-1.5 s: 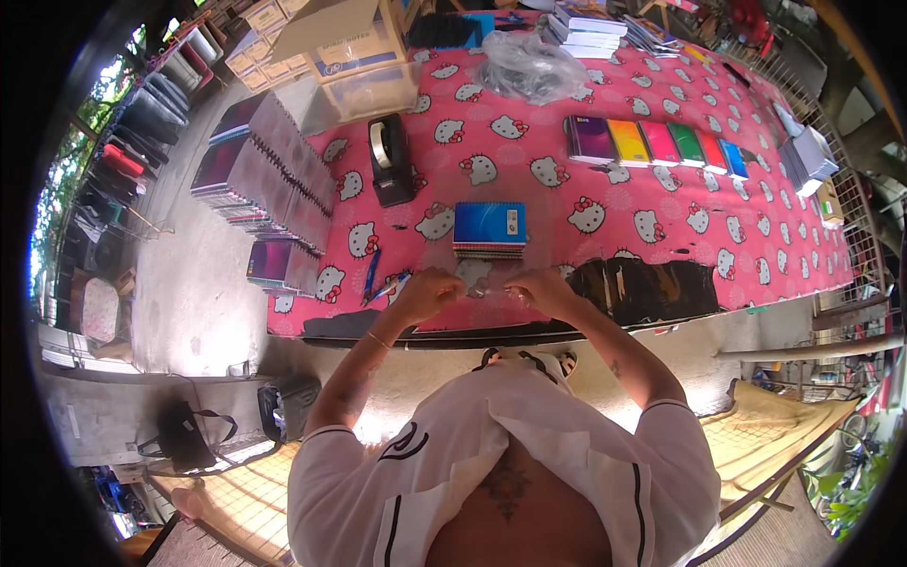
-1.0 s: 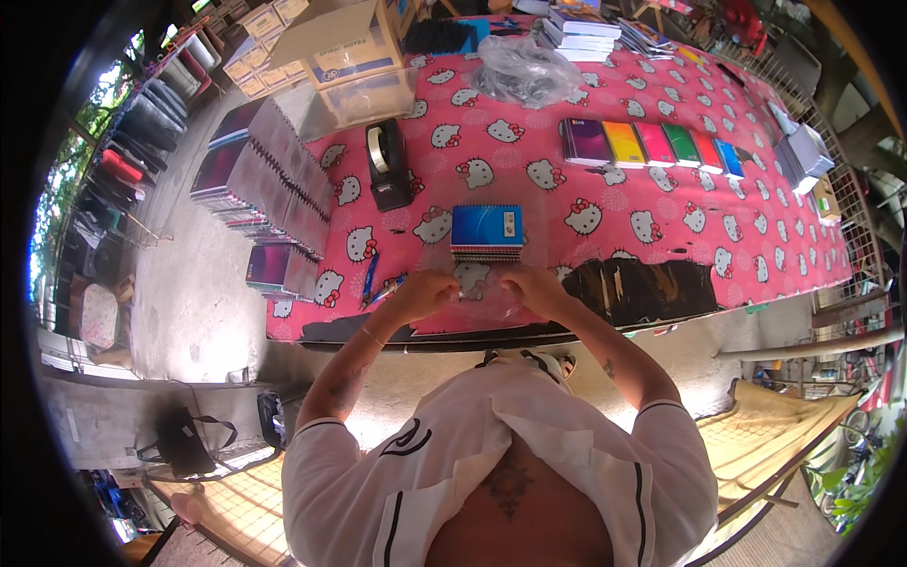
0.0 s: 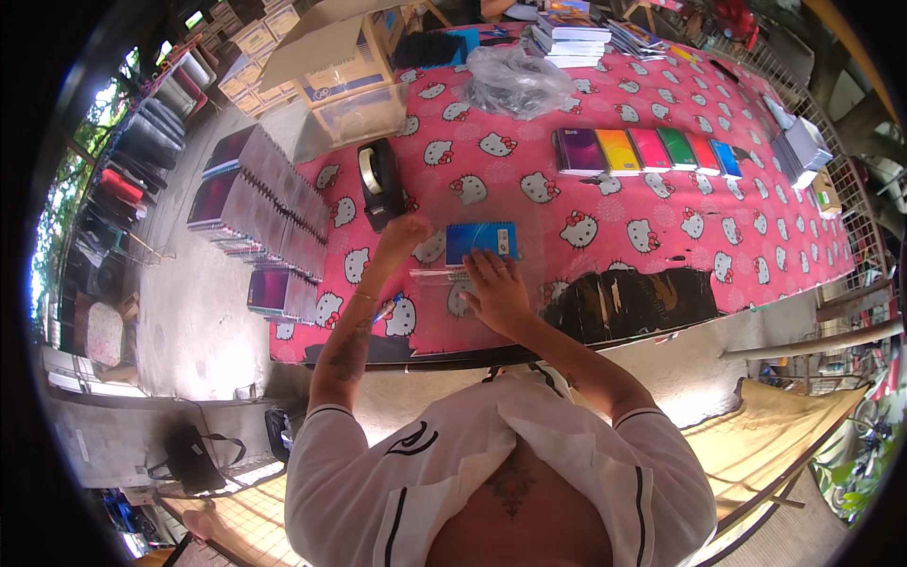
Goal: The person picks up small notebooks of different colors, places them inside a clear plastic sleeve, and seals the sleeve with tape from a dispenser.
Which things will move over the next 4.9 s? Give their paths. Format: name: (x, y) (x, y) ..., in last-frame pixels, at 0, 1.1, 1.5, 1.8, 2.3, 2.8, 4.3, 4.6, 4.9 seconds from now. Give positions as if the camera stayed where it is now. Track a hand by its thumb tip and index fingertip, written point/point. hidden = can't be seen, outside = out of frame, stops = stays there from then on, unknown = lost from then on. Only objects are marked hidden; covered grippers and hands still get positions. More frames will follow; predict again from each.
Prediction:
clear plastic sleeve: (461, 262) (473, 246) (474, 245) (481, 246) (470, 255) (479, 252) (485, 236) (481, 247) (476, 251)
left hand: (425, 232)/(428, 228) (471, 255)/(476, 247) (467, 262)/(476, 245) (469, 273)/(470, 252) (367, 203)/(367, 206) (406, 233)/(404, 237) (452, 258)/(449, 238) (370, 207)/(366, 208) (372, 223)/(374, 227)
right hand: (467, 294)/(467, 261) (464, 303)/(463, 269) (477, 283)/(478, 247) (498, 273)/(492, 250) (491, 281)/(487, 255) (500, 278)/(498, 258) (517, 208)/(508, 214) (497, 255)/(489, 234) (465, 262)/(459, 236)

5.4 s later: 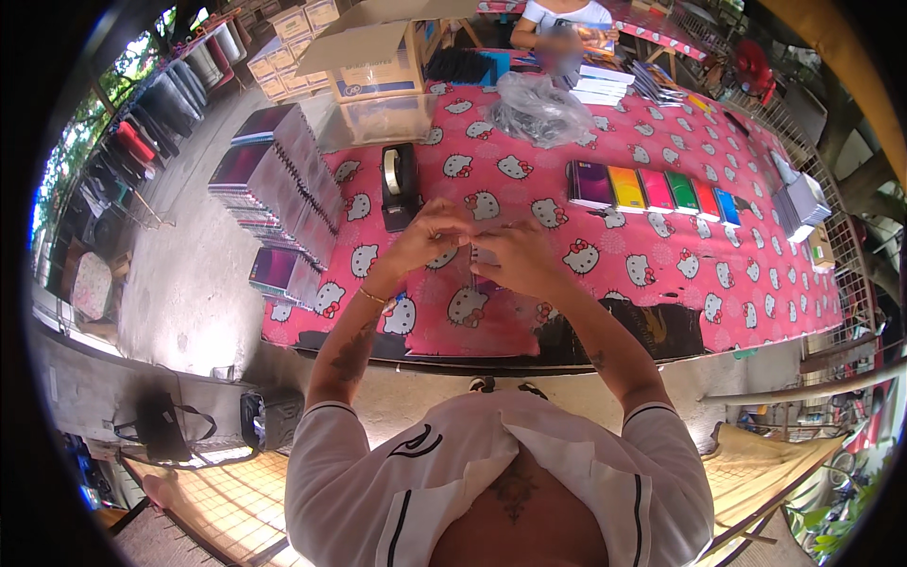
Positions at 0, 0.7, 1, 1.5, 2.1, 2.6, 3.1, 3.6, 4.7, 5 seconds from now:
stack of small spiral notebooks: (488, 265) (499, 261) (497, 261) (494, 265) (500, 261) (496, 265) (516, 258) (492, 262) (494, 270) (499, 269)
clear plastic sleeve: (486, 258) (499, 243) (498, 254) (493, 253) (500, 254) (497, 256) (516, 255) (492, 257) (494, 266) (498, 264)
left hand: (464, 241)/(472, 230) (491, 230)/(490, 213) (492, 267)/(491, 236) (488, 243)/(480, 220) (397, 215)/(398, 214) (496, 231)/(486, 223) (517, 258)/(510, 223) (468, 290)/(445, 255) (452, 246)/(459, 234) (465, 252)/(473, 245)
right hand: (478, 269)/(474, 240) (513, 236)/(513, 213) (507, 264)/(502, 239) (506, 240)/(506, 219) (508, 242)/(510, 229) (503, 242)/(504, 223) (536, 249)/(534, 245) (501, 275)/(512, 240) (477, 279)/(479, 258) (502, 275)/(513, 237)

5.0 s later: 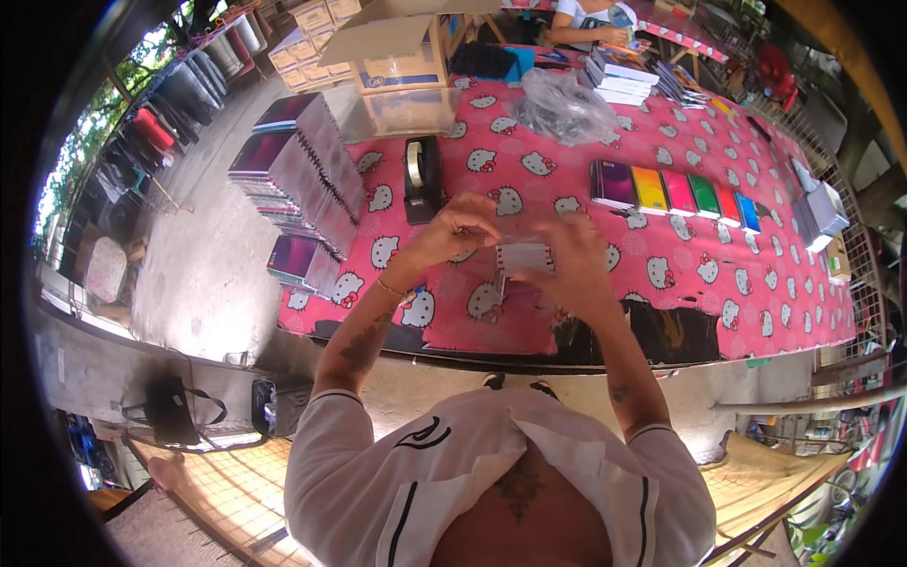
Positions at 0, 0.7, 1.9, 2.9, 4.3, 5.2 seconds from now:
stack of small spiral notebooks: (523, 265) (520, 267) (516, 271) (518, 274) (292, 249) (292, 249)
clear plastic sleeve: (523, 259) (520, 256) (515, 264) (518, 267) (288, 244) hidden
left hand: (490, 246)/(498, 240) (507, 249)/(513, 222) (414, 192)/(401, 190) (499, 250)/(499, 251) (359, 281)/(343, 269) (628, 263)/(629, 243)
right hand: (526, 271)/(539, 233) (530, 246)/(526, 234) (523, 255)/(520, 243) (524, 253)/(526, 230) (520, 331)/(525, 281) (723, 226)/(728, 217)

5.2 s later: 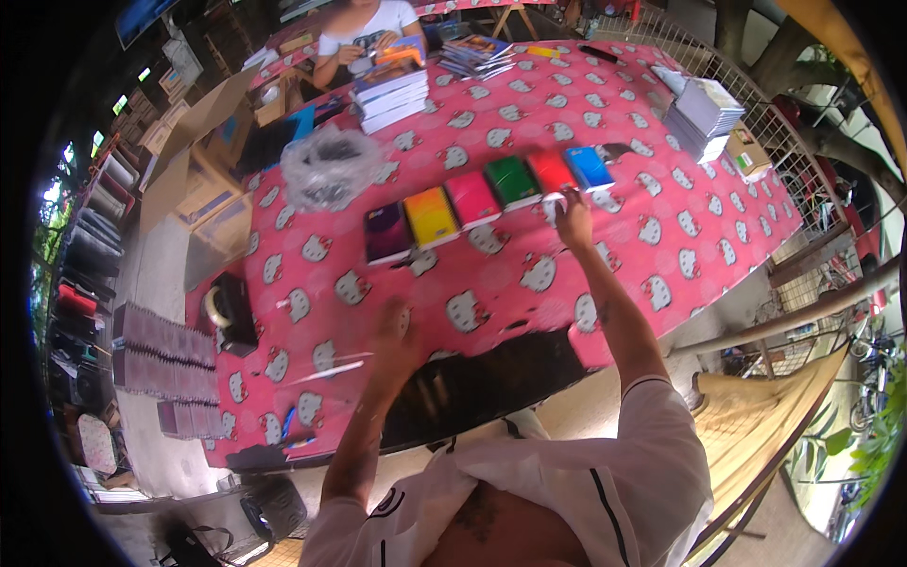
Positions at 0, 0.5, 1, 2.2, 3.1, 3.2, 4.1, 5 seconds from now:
blue notebook: (588, 167) (618, 175) (598, 277) (598, 277) (598, 277) (598, 277) hidden hidden
red notebook: (550, 172) (560, 168) (559, 271) hidden hidden hidden hidden hidden
green notebook: (512, 180) (512, 180) (528, 172) (584, 248) (584, 248) (584, 248) hidden hidden
yellow notebook: (429, 215) (429, 215) (444, 204) (538, 259) hidden hidden hidden hidden
purple notebook: (385, 231) (385, 231) (385, 231) (558, 266) hidden hidden hidden hidden
pink notebook: (472, 197) (472, 197) (472, 197) (588, 150) (552, 263) (552, 263) hidden hidden
left hand: (414, 323)/(407, 303) (564, 197)/(568, 182) (477, 239)/(468, 215) (548, 304)/(552, 281) (518, 241)/(515, 214) (491, 223)/(485, 197) (552, 229)/(536, 229) (553, 271)/(536, 253)
right hand: (556, 202)/(561, 187) (613, 196)/(618, 175) (531, 206)/(521, 187) (614, 155)/(610, 149) (575, 204)/(568, 186) (572, 196)/(563, 182) (598, 270)/(598, 262) (561, 252)/(564, 248)

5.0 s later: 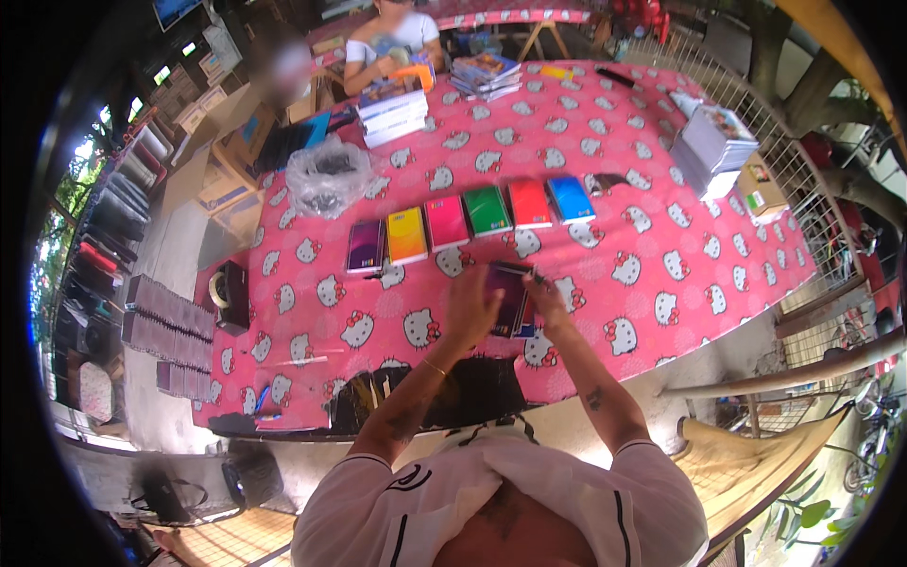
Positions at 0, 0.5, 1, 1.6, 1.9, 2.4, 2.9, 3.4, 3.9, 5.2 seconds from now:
stack of multicolored notebooks: (510, 299) (458, 369) (431, 362) (433, 362) (434, 362) (448, 369) (439, 365) (284, 357) (304, 348) (296, 350)
left hand: (507, 299)/(495, 279) (442, 385)/(441, 362) (438, 388)/(415, 328) (446, 385)/(427, 337) (438, 386)/(422, 332) (455, 393)/(438, 335) (440, 377)/(422, 329) (288, 347)/(281, 342) (294, 336)/(292, 346) (283, 398)/(284, 393)
right hand: (523, 280)/(534, 276) (471, 334)/(464, 331) (430, 384)/(466, 328) (429, 384)/(450, 336) (429, 383)/(444, 339) (437, 380)/(451, 335) (437, 381)/(451, 337) (342, 370)/(337, 331) (334, 363)/(336, 335) (323, 401)/(320, 395)

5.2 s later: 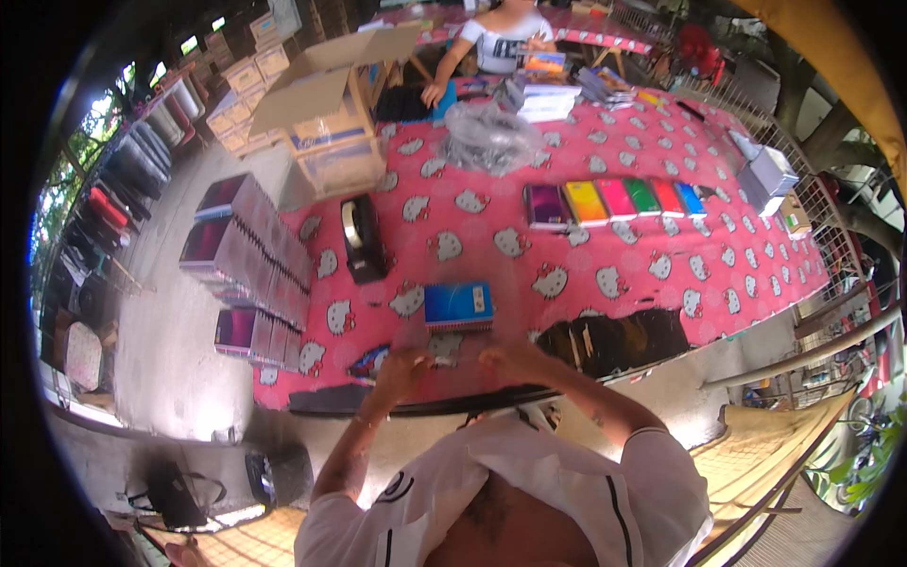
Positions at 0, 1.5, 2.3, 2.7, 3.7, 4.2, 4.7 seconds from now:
clear plastic sleeve: (456, 344) (445, 316) (461, 301) (455, 300) (458, 305) (468, 287) (441, 300)
left hand: (429, 366)/(430, 360) (453, 264)/(452, 259) (464, 323)/(461, 300) (356, 276)/(349, 272) (455, 313)/(437, 320) (451, 309)/(446, 293) (340, 271)/(341, 264)
right hand: (490, 364)/(484, 358) (457, 347)/(449, 320) (474, 330)/(469, 300) (476, 333)/(471, 304) (472, 337)/(471, 315) (468, 244)/(458, 259) (458, 309)/(449, 291)

